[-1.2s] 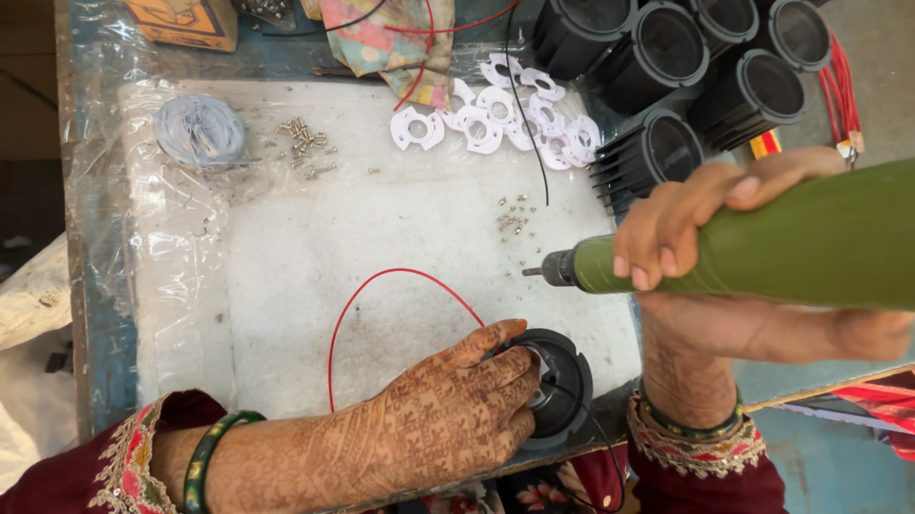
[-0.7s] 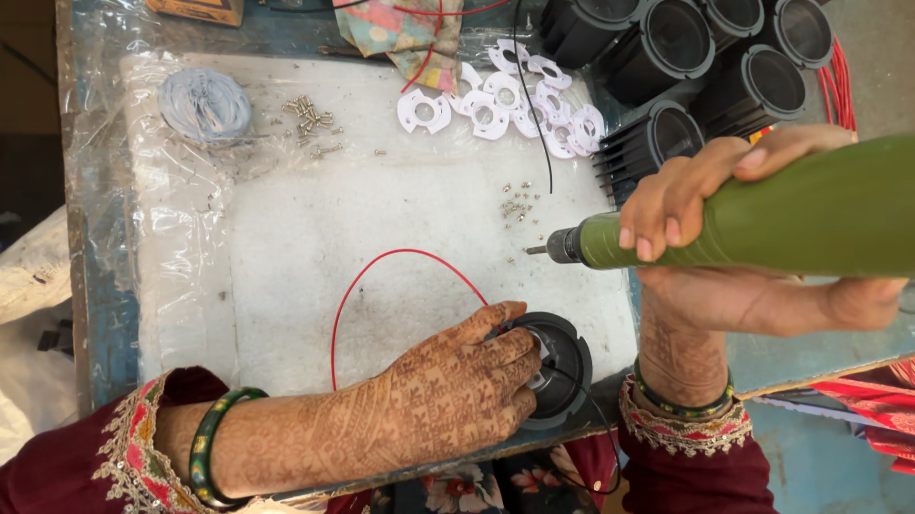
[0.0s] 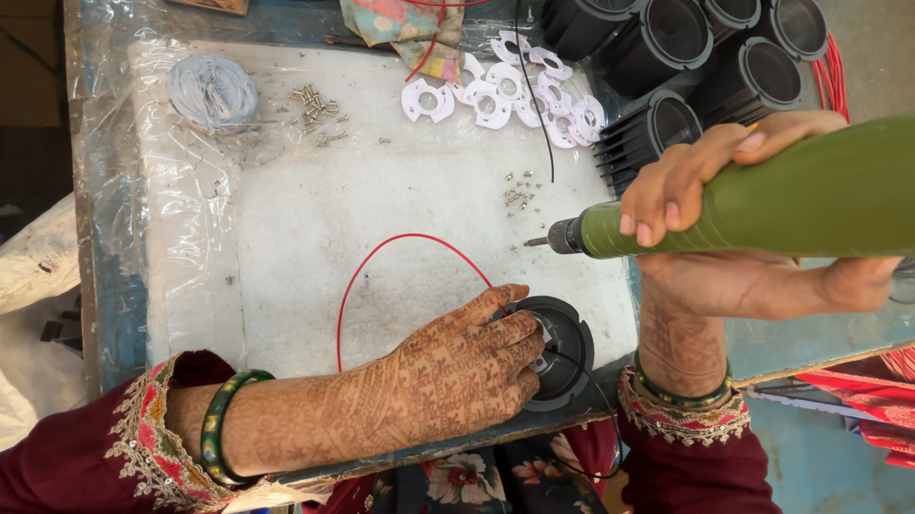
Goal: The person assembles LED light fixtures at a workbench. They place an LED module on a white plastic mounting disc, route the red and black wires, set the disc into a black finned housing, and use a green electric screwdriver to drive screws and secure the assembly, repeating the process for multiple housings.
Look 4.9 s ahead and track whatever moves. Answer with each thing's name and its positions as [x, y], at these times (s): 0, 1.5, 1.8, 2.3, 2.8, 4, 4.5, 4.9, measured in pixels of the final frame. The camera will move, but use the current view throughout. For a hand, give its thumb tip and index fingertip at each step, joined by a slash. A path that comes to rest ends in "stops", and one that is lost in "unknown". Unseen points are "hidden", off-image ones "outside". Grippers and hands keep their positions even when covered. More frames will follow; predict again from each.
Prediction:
green electric screwdriver: [758, 204] [733, 235] [741, 224] [734, 221] [740, 223] [848, 413] [793, 375] [781, 374]
left hand: [502, 394]/[509, 374] [500, 399]/[503, 378] [500, 398]/[504, 378] [499, 397]/[503, 379] [500, 396]/[502, 379] [495, 424]/[523, 395] [491, 421]/[524, 386] [487, 422]/[515, 392]
right hand: outside/[752, 162] [911, 316]/[748, 196] outside/[764, 185] [911, 300]/[748, 183] outside/[774, 173] outside outside/[899, 334] outside/[882, 328]

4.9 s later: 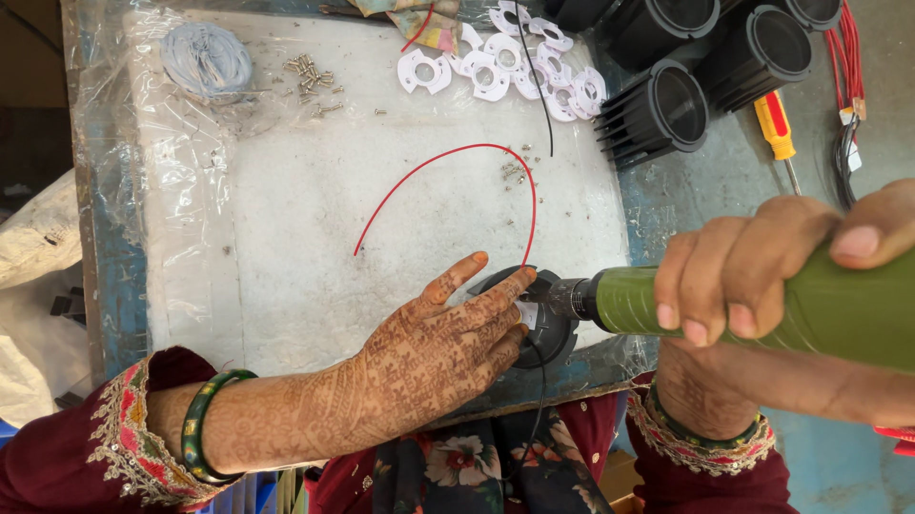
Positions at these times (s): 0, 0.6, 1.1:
green electric screwdriver: [752, 303] [742, 301] [735, 262]
left hand: [472, 371]/[500, 343] [473, 373]/[501, 345] [493, 358]/[513, 328]
right hand: outside/[849, 248] outside/[823, 254] [893, 292]/[773, 219]

